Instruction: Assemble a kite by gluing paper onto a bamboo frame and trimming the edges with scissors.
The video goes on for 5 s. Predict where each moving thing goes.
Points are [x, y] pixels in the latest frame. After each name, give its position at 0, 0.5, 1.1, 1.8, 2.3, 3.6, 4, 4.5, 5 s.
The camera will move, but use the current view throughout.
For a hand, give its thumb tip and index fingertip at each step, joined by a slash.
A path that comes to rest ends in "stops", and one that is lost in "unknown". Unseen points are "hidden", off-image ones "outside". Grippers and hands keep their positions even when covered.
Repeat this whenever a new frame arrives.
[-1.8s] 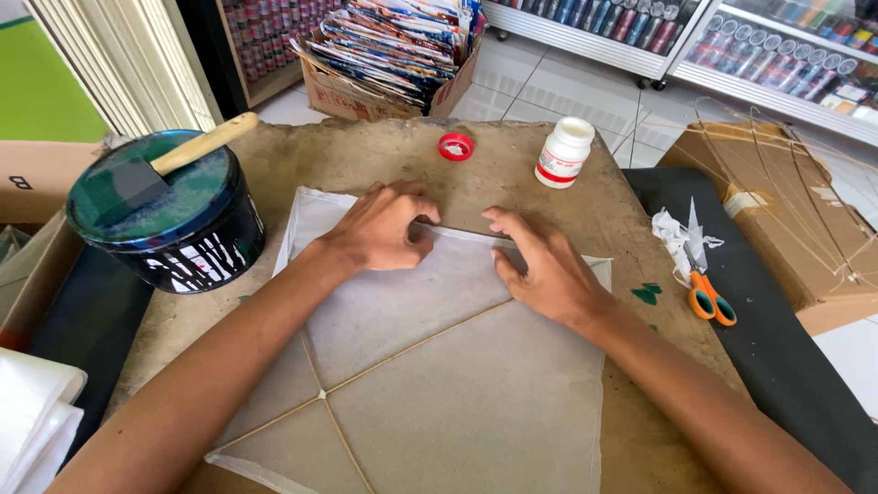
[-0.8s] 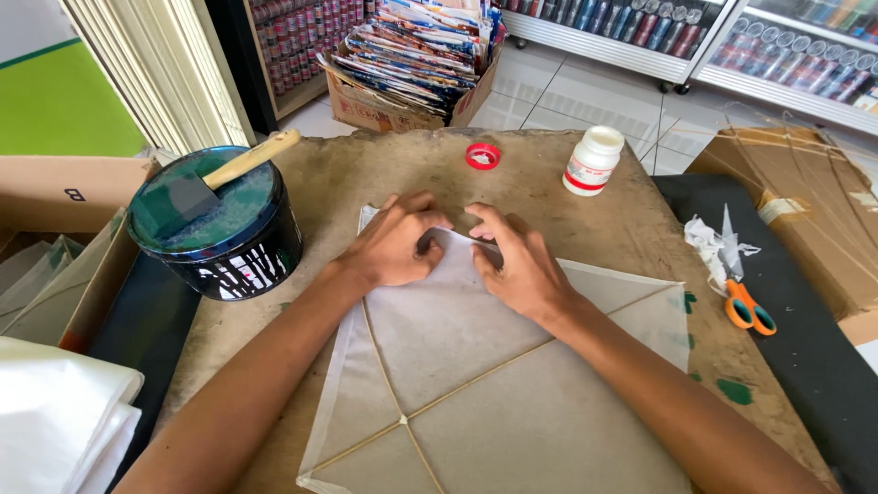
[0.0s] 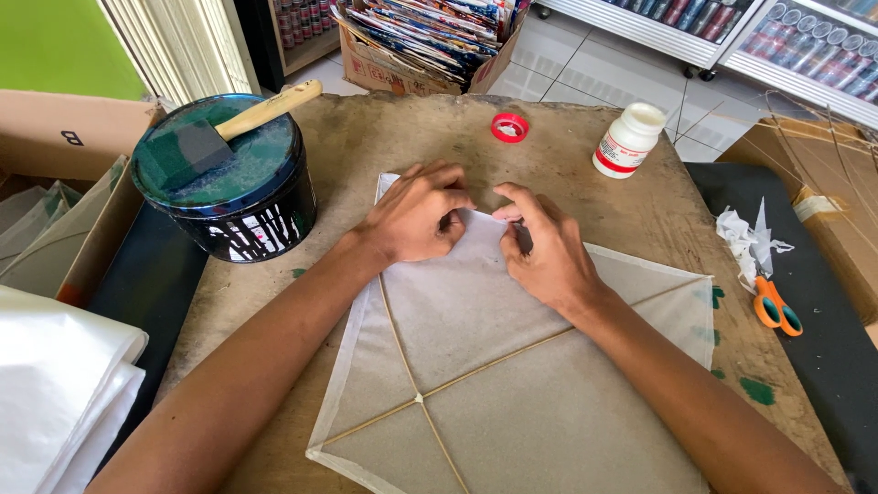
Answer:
white paper kite with bamboo frame: [514, 354] [511, 354] [512, 356] [511, 356] [508, 353] [518, 349] [520, 348] [538, 371] [536, 375]
left hand: [455, 217]/[462, 219] [456, 217]/[464, 218] [455, 219]/[467, 221] [455, 220]/[451, 229] [453, 219]/[440, 230] [407, 201]/[419, 177] [395, 193]/[412, 163] [389, 186]/[423, 175] [404, 188]/[417, 190]
right hand: [511, 229]/[495, 192] [507, 229]/[496, 192] [506, 228]/[494, 194] [517, 234]/[491, 195] [563, 251]/[516, 200] [445, 204]/[433, 157] [446, 202]/[435, 161] [469, 216]/[456, 176] [463, 216]/[453, 180]

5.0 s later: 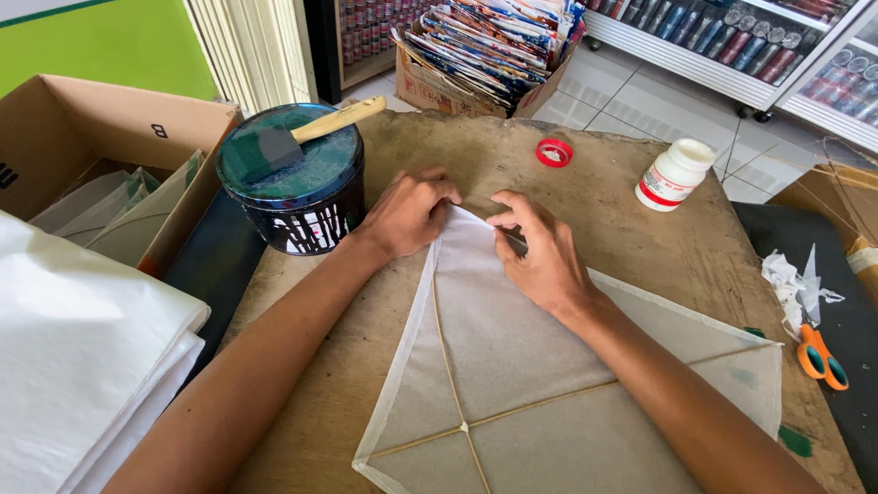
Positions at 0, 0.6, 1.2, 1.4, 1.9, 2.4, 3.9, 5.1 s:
left hand: [443, 204]/[456, 207] [456, 222]/[462, 203] [453, 220]/[466, 208] [445, 212]/[463, 206] [442, 210]/[454, 214] [459, 228]/[464, 211] [440, 204]/[448, 203] [444, 207]/[453, 203]

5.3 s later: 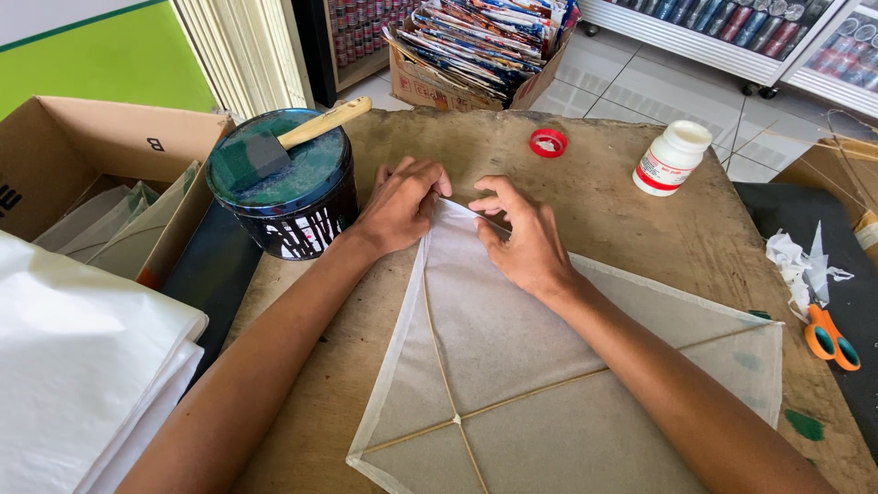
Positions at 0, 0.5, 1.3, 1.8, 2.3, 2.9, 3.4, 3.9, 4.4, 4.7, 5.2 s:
white paper kite with bamboo frame: [549, 388] [551, 389] [551, 389] [551, 387] [548, 385] [547, 381] [542, 370] [537, 366] [523, 364] [517, 362] [502, 358]
left hand: [434, 201]/[442, 198] [433, 197]/[443, 201] [430, 202]/[442, 212] [437, 209]/[437, 222] [444, 226]/[449, 231] [445, 238]/[435, 234] [494, 234]/[489, 197] [509, 243]/[498, 194] [498, 227]/[469, 177] [465, 209]/[460, 176] [520, 253]/[514, 234]
right hand: [480, 224]/[475, 189] [480, 223]/[474, 191] [477, 231]/[467, 195] [485, 231]/[464, 191] [499, 231]/[469, 177] [535, 252]/[490, 191] [567, 252]/[538, 189] [559, 256]/[528, 202] [536, 261]/[514, 212] [531, 263]/[507, 214] [569, 218]/[577, 163]

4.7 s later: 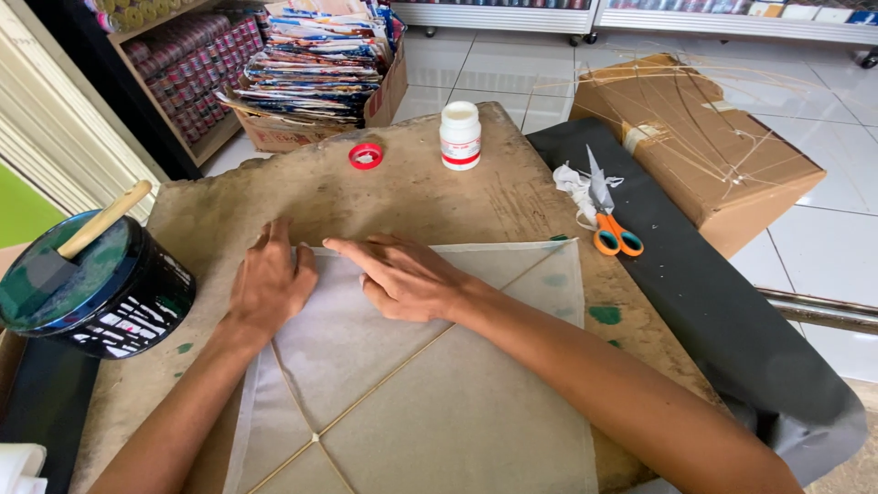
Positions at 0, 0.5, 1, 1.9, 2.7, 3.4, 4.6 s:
white paper kite with bamboo frame: [398, 368] [384, 370] [363, 381] [354, 376] [350, 380] [366, 358] [358, 354]
left hand: [304, 248]/[294, 218] [363, 270]/[358, 254] [396, 277]/[378, 250] [447, 269]/[447, 247] [498, 273]/[490, 274] [522, 239]/[526, 231] [489, 202]/[486, 192]
right hand: [367, 278]/[327, 242] [380, 226]/[363, 178] [511, 279]/[483, 229] [536, 257]/[497, 224] [538, 248]/[500, 224] [550, 225]/[522, 186] [530, 203]/[532, 172]

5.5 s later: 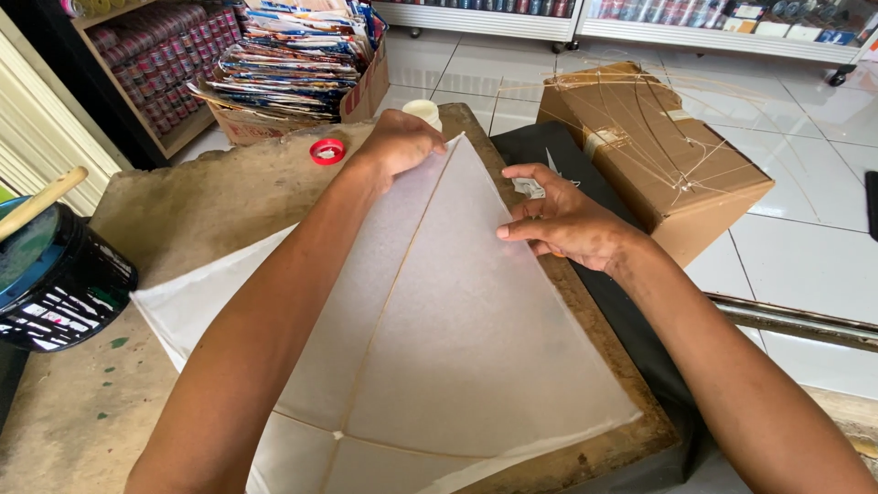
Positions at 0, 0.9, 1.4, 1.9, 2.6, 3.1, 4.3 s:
white paper kite with bamboo frame: [373, 336] [362, 368] [359, 359] [354, 355] [344, 362] [343, 344] [343, 344]
white glue jar with red label: [421, 121] [421, 121] [421, 121] [421, 121] [421, 121] [421, 121] [434, 148]
left hand: [446, 146]/[445, 137] [382, 195]/[394, 187] [396, 197]/[413, 191] [398, 197]/[416, 191] [403, 203]/[417, 199] [398, 201]/[410, 187] [438, 167]/[433, 122]
right hand: [505, 234]/[505, 177] [498, 270]/[485, 218] [497, 275]/[477, 223] [495, 278]/[476, 222] [491, 262]/[477, 206] [493, 242]/[481, 203] [444, 171]/[439, 144]

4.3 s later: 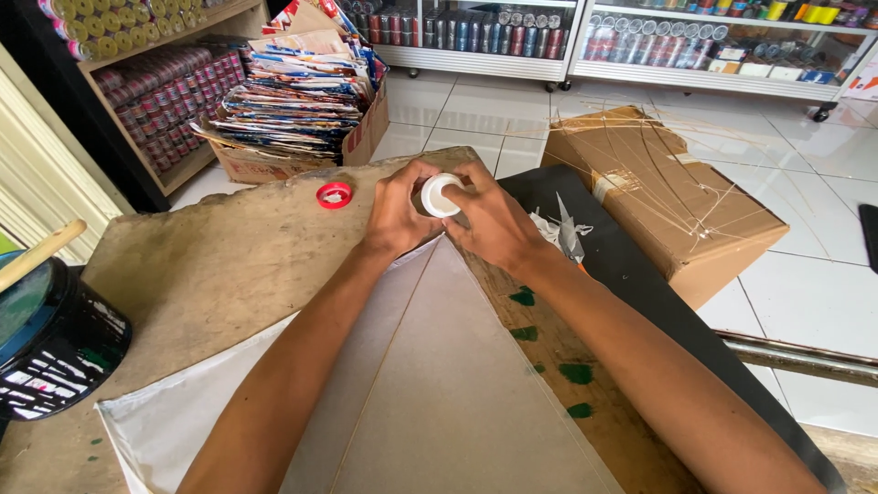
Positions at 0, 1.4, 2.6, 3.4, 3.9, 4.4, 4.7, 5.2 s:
white paper kite with bamboo frame: [368, 398] [368, 398] [388, 413] [384, 410] stops
left hand: [445, 218]/[439, 175] [444, 216]/[431, 173] [448, 267]/[447, 257] stops
right hand: [450, 221]/[446, 196] [456, 228]/[453, 178] [455, 265]/[456, 240] [456, 264]/[459, 247] [454, 266]/[456, 242] [464, 274]/[459, 251] [475, 287]/[464, 264] [498, 282]/[472, 267]

